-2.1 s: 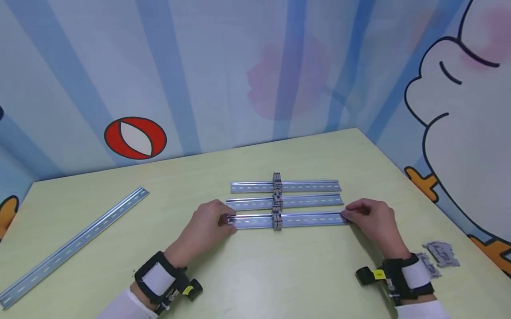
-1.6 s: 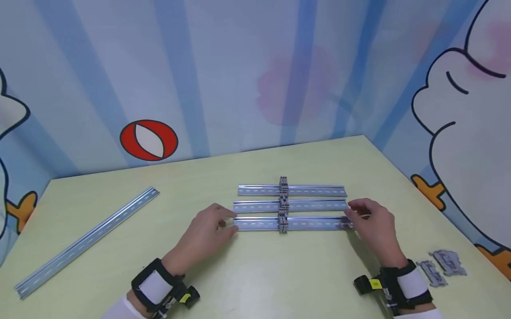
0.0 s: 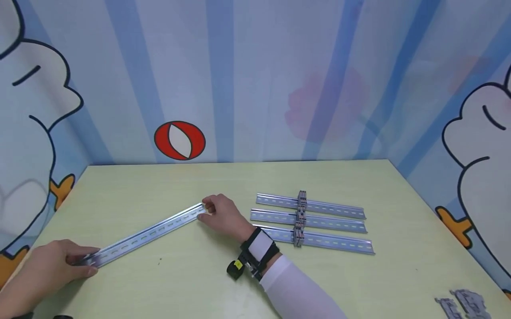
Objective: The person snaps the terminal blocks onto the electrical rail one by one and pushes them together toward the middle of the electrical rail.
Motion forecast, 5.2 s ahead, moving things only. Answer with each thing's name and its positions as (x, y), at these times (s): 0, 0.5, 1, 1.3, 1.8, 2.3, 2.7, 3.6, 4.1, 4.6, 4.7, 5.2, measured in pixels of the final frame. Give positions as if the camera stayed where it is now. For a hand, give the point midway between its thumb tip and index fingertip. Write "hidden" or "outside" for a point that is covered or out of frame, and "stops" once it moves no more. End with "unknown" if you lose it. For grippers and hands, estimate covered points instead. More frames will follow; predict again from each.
slotted metal rail: (145, 237) (147, 245) (166, 254) (213, 262) (289, 269) (296, 271) stops
gray terminal block: (466, 301) (466, 301) (466, 301) (466, 301) (466, 301) (466, 301) hidden hidden (419, 255) (365, 242) (349, 244) (307, 268)
left hand: (111, 255) (110, 254) (119, 251) (169, 257) (236, 263) (245, 260) (253, 264) (256, 282) stops
right hand: (205, 207) (208, 215) (233, 232) (278, 252) (341, 260) (348, 267) (362, 259) unknown

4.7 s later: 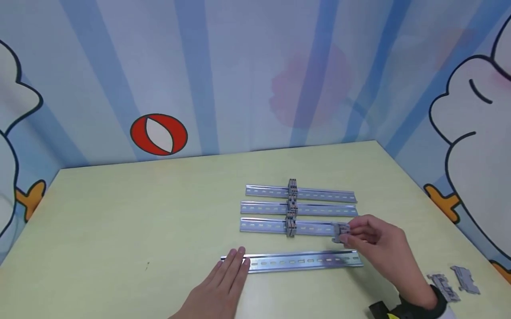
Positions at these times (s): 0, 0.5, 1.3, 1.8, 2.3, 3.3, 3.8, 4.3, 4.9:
gray terminal block: (342, 233) (301, 260) (292, 258) (288, 255) stops
gray terminal block: (444, 286) (444, 286) (444, 286) (444, 286) (444, 286) (444, 286) (444, 286) (428, 275) (409, 263)
right hand: (337, 227) (300, 257) (294, 255) (290, 252) (286, 255) (384, 242) (422, 268) unknown

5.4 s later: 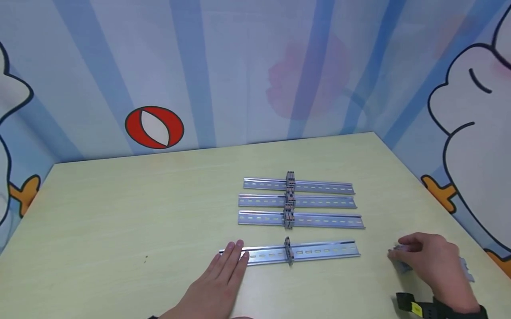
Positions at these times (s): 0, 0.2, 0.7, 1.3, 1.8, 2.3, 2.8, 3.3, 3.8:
gray terminal block: (402, 256) (395, 252) (368, 239) (319, 243) (298, 246) (295, 245) (292, 235) stops
left hand: (252, 274) (252, 274) (252, 273) (251, 273) (250, 273) (249, 271) (246, 259) (249, 263) (247, 264)
right hand: (383, 243) (379, 243) (355, 232) (311, 238) (295, 241) (294, 240) (292, 231) (289, 230) (287, 231)

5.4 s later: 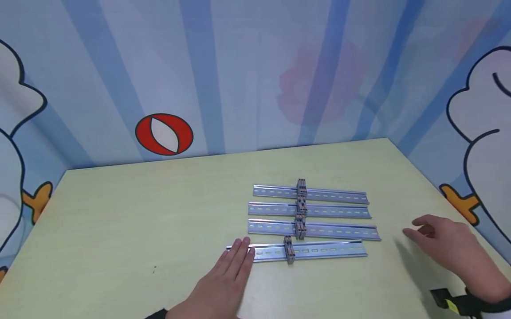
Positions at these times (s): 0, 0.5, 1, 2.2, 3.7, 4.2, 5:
gray terminal block: hidden hidden (471, 278) (321, 237) (324, 248) stops

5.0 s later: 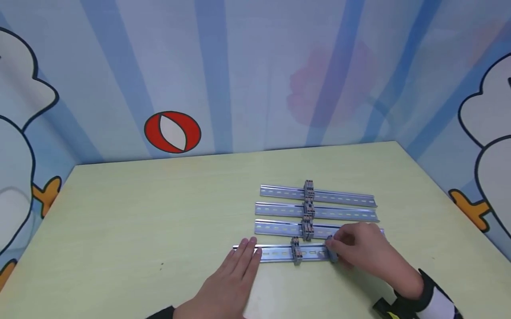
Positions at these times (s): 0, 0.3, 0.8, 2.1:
gray terminal block: (331, 249) (332, 249) (329, 250) (302, 252)
right hand: (323, 240) (323, 237) (322, 238) (297, 242)

